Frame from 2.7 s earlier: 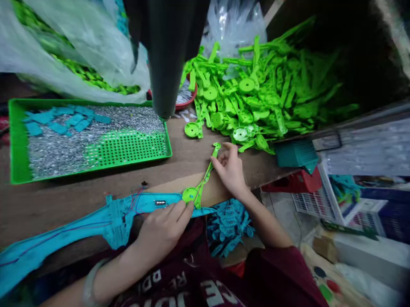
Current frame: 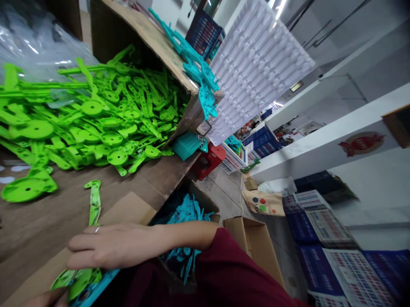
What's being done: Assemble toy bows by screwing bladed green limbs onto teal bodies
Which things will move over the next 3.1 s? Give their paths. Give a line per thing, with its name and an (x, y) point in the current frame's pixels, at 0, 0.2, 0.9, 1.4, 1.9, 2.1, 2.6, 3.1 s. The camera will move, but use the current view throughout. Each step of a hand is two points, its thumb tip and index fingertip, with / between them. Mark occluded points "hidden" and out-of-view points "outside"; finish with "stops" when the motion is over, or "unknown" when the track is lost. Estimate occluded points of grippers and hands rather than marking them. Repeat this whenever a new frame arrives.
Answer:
green limb half, hollow inner shell: (93, 232) (87, 233) (64, 249) (53, 255) (61, 250) (61, 250) (70, 246) (65, 252)
right hand: (89, 249)/(73, 266) (86, 268)/(90, 267) (75, 278)/(74, 284) (78, 276)/(71, 283) (80, 274)/(73, 281) (82, 273)/(74, 281) (56, 299)/(81, 285) outside

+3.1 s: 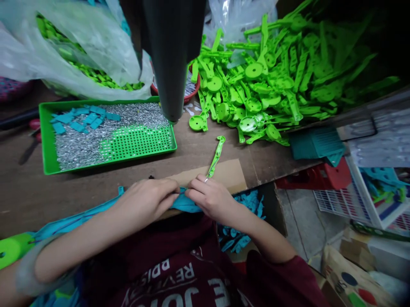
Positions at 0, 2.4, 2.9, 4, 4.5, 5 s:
teal bow body with wires: (109, 207) (96, 210) stops
green limb half, hollow inner shell: (211, 171) (192, 169) stops
translucent plastic blade: hidden hidden (259, 166) (187, 176) (242, 166) (225, 160)
left hand: (176, 195)/(174, 199) (149, 210)/(161, 199) (198, 198)/(193, 179) (189, 199)/(189, 185) (197, 213)/(189, 183) (189, 167)/(189, 166)
right hand: (189, 196)/(188, 197) outside (244, 172)/(244, 176) (190, 190)/(185, 189) (240, 158)/(232, 163) (224, 150)/(221, 155)

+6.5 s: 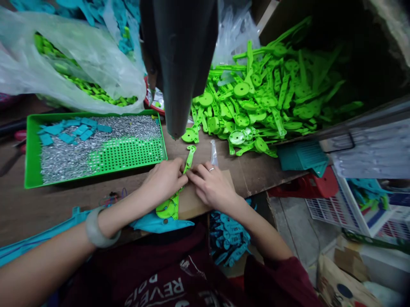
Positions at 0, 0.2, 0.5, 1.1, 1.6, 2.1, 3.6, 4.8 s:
green limb half, hollow inner shell: (184, 177) (185, 176) (185, 176) (186, 173) (182, 184) (182, 184) (182, 180) (189, 170)
translucent plastic blade: (214, 160) (214, 160) (214, 160) (213, 168) (217, 161) (196, 189) (179, 176) (179, 170)
left hand: (183, 175)/(182, 174) (182, 175)/(181, 174) (183, 173)/(181, 173) (187, 170)/(182, 168) (179, 207)/(176, 192) (175, 225)/(176, 207) (168, 223)/(180, 206) (183, 180)/(189, 170)
right hand: (195, 185)/(186, 173) (197, 178)/(191, 169) (196, 179)/(190, 170) (210, 166)/(214, 162) (218, 168)/(224, 163) (197, 182)/(203, 184) (183, 183)/(198, 160) (187, 182)/(195, 163)

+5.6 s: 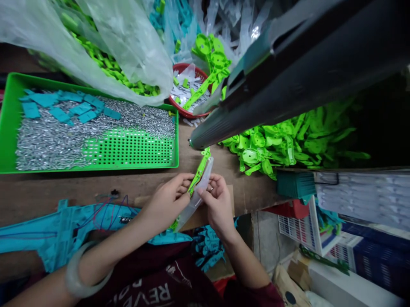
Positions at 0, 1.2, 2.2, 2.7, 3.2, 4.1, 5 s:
green limb half, hollow inner shell: (194, 183) (194, 182) (195, 181) (194, 183) (195, 180) (196, 177) (198, 174)
translucent plastic blade: (199, 189) (205, 193) (212, 188) (211, 187) (210, 187) (212, 187) (208, 188)
left hand: (191, 192)/(199, 178) (189, 192)/(199, 177) (190, 192)/(197, 177) (191, 192)/(197, 178) (191, 190)/(196, 183) (190, 188)/(194, 185) (188, 189)/(193, 185)
right hand: (198, 188)/(205, 179) (197, 189)/(208, 178) (200, 188)/(210, 173) (200, 187)/(206, 178) (200, 187)/(204, 179) (201, 187)/(207, 178) (199, 182)/(206, 162)

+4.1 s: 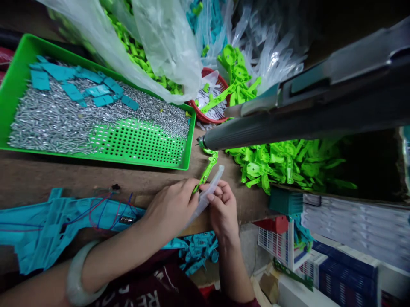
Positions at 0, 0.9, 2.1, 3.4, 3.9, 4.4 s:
translucent plastic blade: (208, 193) (204, 192) (197, 199) (200, 198) stops
left hand: (194, 192)/(197, 190) (191, 193)/(196, 189) (180, 246)/(187, 223) unknown
right hand: (207, 193)/(212, 184) (204, 187)/(211, 168) (205, 188)/(209, 167) (294, 92)/(298, 93) (302, 81)/(307, 82) (337, 122)/(324, 125)

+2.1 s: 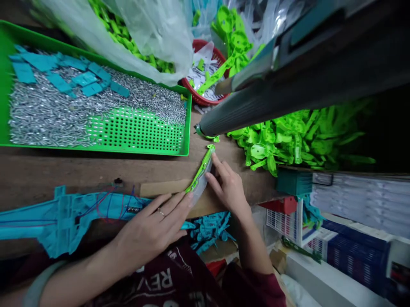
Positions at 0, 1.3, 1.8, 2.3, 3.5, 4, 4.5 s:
green limb half, outer cover: hidden hidden hidden (301, 120) (193, 173) (192, 174) (191, 181)
right hand: (208, 172)/(211, 152) (306, 54)/(312, 55) (317, 39)/(323, 40) (358, 80)/(341, 88) (176, 221)/(180, 200) (179, 227)/(179, 207) (218, 153)/(213, 156)

